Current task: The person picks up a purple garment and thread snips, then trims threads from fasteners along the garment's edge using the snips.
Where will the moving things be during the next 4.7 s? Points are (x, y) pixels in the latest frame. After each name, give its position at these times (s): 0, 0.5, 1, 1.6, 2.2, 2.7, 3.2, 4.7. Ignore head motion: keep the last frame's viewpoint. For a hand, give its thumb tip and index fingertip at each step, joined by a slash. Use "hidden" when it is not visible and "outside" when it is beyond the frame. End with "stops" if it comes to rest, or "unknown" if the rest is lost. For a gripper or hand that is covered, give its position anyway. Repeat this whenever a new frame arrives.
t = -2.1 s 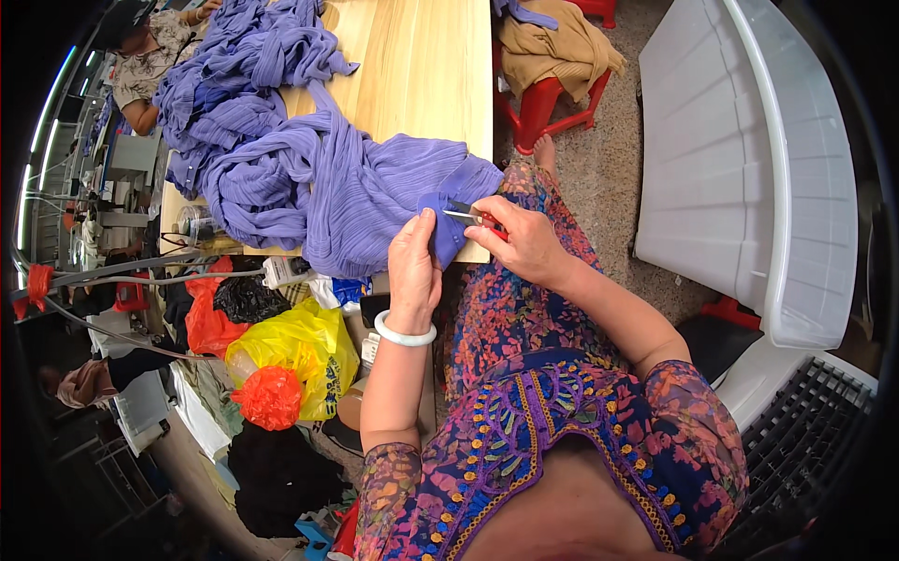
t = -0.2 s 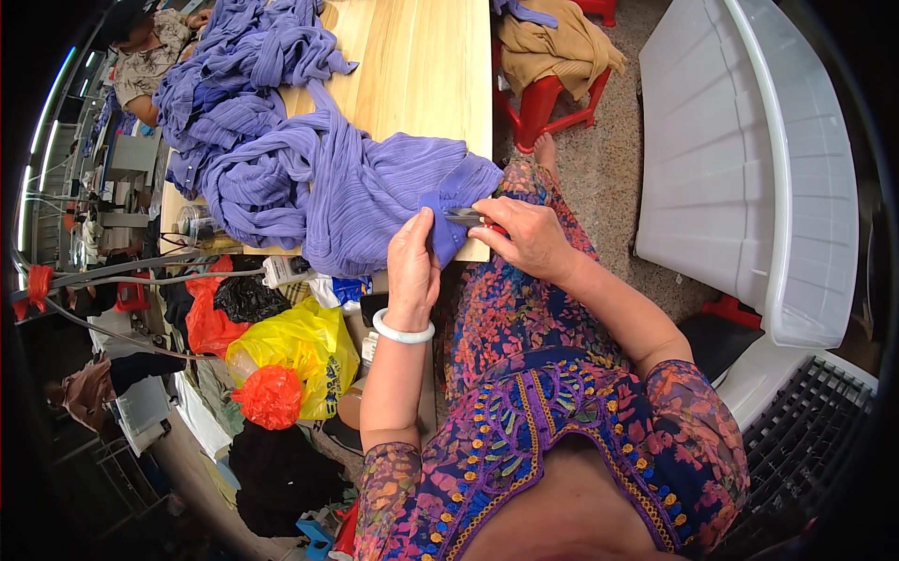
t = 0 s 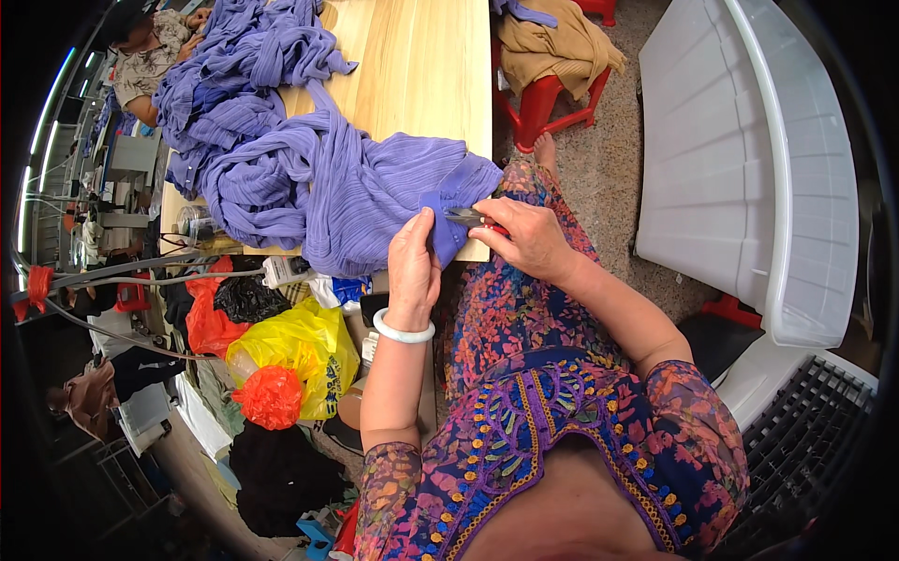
red-handled thread snips: (479, 220) (479, 219) (480, 212) (524, 161) (457, 184) (468, 163) (479, 224) (484, 216)
left hand: (425, 209)/(445, 203) (430, 210)/(450, 208) (431, 210)/(449, 203) (430, 211)/(447, 206) (432, 232)/(434, 227) (432, 225)/(452, 218) (421, 210)/(439, 205) (426, 214)/(445, 208)
right hand: (479, 231)/(484, 210) (475, 232)/(479, 209) (466, 226)/(479, 191) (513, 173)/(521, 150) (442, 207)/(440, 177) (449, 184)/(454, 157) (477, 237)/(478, 210) (477, 232)/(480, 211)

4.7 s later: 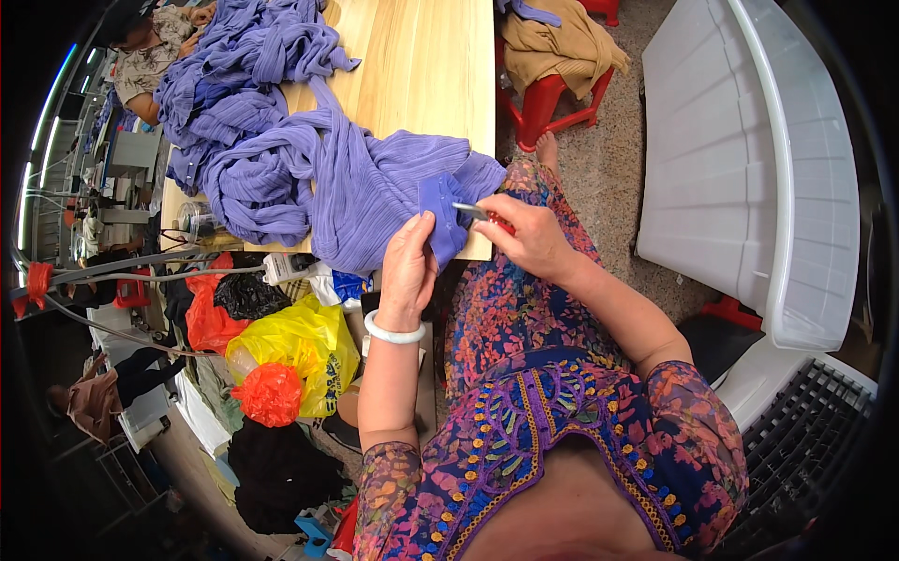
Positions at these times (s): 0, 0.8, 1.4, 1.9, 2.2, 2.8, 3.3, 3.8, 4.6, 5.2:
red-handled thread snips: (486, 215) (466, 189) (483, 204) (478, 227) (477, 226) (477, 219) (481, 217) (486, 210) (478, 215) (484, 203)
left hand: (428, 212)/(447, 206) (442, 236)/(445, 224) (419, 217)/(421, 210) (421, 212)/(420, 208) (423, 212)/(422, 209) (429, 214)/(430, 211) (429, 213)/(429, 210) (428, 212)/(427, 209) (428, 215)/(429, 208) (433, 212)/(434, 207)
right hand: (479, 231)/(483, 210) (450, 208)/(450, 179) (476, 218)/(478, 189) (478, 240)/(479, 209) (477, 238)/(478, 208) (476, 234)/(477, 205) (476, 230)/(480, 209) (477, 223)/(482, 205) (475, 230)/(475, 206) (473, 220)/(478, 188)

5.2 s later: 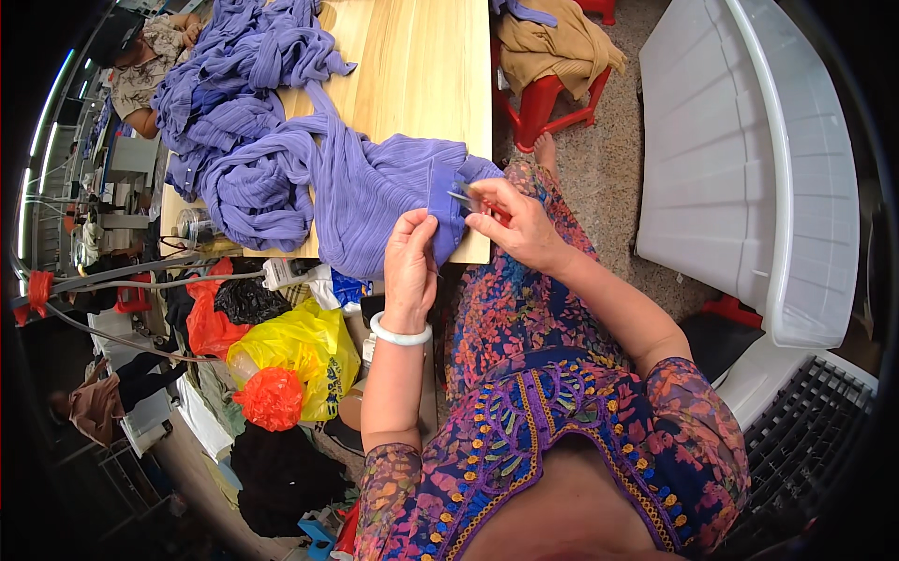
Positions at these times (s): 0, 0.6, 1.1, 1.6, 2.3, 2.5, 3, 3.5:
red-handled thread snips: (480, 206) (458, 180) (487, 175) (478, 217) stops
left hand: (430, 216)/(431, 211) (444, 243)/(446, 233) (431, 223)/(443, 219) (435, 224)/(447, 217) (436, 227)/(447, 217) (432, 221)/(445, 213) (429, 218)/(442, 211) unknown
right hand: (470, 223)/(475, 191) (447, 201)/(447, 173) (472, 189)/(474, 169) (475, 229)/(477, 203) stops

